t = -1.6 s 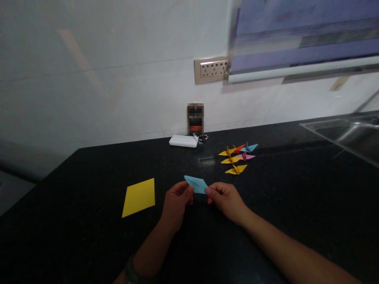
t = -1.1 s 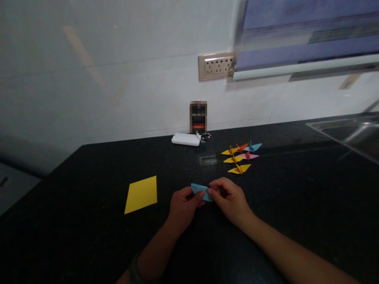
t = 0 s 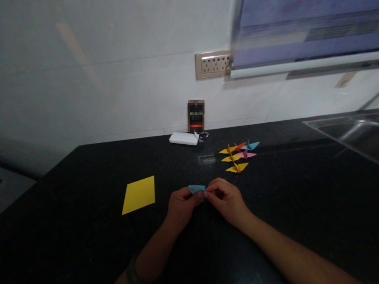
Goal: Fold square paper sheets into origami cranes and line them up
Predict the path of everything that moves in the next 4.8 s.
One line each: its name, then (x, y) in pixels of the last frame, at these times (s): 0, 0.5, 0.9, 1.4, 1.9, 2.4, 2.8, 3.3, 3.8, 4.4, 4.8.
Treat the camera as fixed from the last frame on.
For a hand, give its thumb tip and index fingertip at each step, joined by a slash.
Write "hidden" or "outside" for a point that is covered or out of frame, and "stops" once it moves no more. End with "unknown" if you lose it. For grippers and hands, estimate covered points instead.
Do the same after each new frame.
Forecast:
left hand: (203, 192)/(205, 191) (204, 192)/(206, 193) (204, 194)/(206, 196) (201, 192)/(203, 194) (200, 188)/(203, 192) (202, 191)/(201, 195) (199, 189)/(200, 197) (202, 191)/(203, 192) (204, 193)/(205, 196) (203, 191)/(204, 193) (202, 192)/(203, 193)
right hand: (206, 192)/(206, 193) (206, 192)/(205, 193) (205, 191)/(207, 193) (205, 198)/(199, 199) (206, 192)/(203, 192) (204, 193)/(206, 200) (204, 195)/(206, 203) (205, 190)/(206, 196) (205, 188)/(206, 195) (204, 190)/(202, 193) (204, 194)/(202, 194)

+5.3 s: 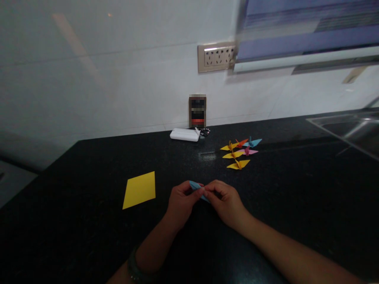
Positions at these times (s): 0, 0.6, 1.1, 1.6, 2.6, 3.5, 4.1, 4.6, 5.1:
left hand: (204, 190)/(204, 187) (203, 187)/(202, 190) (202, 186)/(204, 186) (204, 188)/(205, 188) (200, 185)/(203, 192) (203, 187)/(202, 190) (203, 186)/(203, 191) (199, 184)/(202, 193) (202, 187)/(203, 190)
right hand: (205, 191)/(202, 194) (206, 192)/(206, 199) (207, 192)/(202, 193) (209, 187)/(208, 187) (208, 195)/(202, 195) (205, 189)/(205, 194) (204, 190)/(205, 197) (204, 191)/(204, 198) (204, 187)/(205, 192)

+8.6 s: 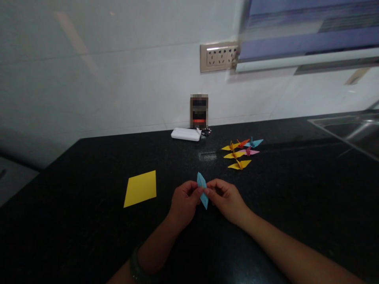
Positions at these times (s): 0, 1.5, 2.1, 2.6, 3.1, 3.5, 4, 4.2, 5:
light blue folded origami paper: (203, 189) (200, 184) (200, 184) (198, 183) (199, 181) (201, 181) (203, 184) (205, 185) (205, 188)
left hand: (204, 187)/(203, 194) (204, 191)/(206, 190) (206, 190)/(205, 186) (203, 189)/(201, 185) (206, 189)/(204, 187) (206, 190)/(206, 187) (203, 191)/(208, 189) (203, 192)/(209, 189) (202, 191)/(204, 192)

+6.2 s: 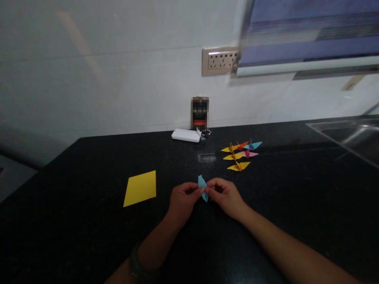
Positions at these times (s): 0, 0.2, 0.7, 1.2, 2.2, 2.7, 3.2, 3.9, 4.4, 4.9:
light blue folded origami paper: (203, 188) (203, 188) (202, 189) (203, 194) (208, 201) (210, 195) (210, 186) (206, 183) (209, 190) (209, 190)
left hand: (205, 189)/(204, 188) (205, 189)/(204, 189) (206, 188)/(204, 185) (205, 191)/(206, 193) (210, 199)/(209, 204) (214, 195)/(209, 202) (213, 184)/(209, 196) (211, 188)/(210, 194) (214, 194)/(213, 197) (212, 192)/(210, 198)
right hand: (205, 189)/(206, 191) (205, 190)/(207, 192) (204, 188)/(206, 188) (205, 188)/(205, 192) (203, 196)/(210, 197) (210, 192)/(214, 202) (208, 196)/(209, 202) (206, 195)/(211, 205) (211, 190)/(214, 188) (215, 196)/(212, 197)

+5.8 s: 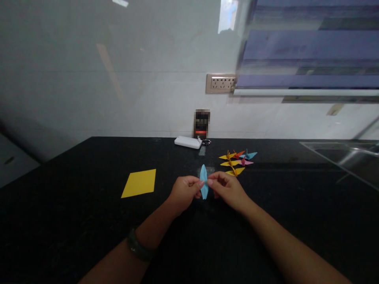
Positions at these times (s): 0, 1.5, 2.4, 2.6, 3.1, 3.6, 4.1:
right hand: (208, 181)/(208, 182) (206, 182)/(208, 188) (207, 180)/(209, 184) (207, 182)/(209, 187) (202, 193)/(205, 199) (201, 193)/(209, 205) (206, 183)/(206, 188)

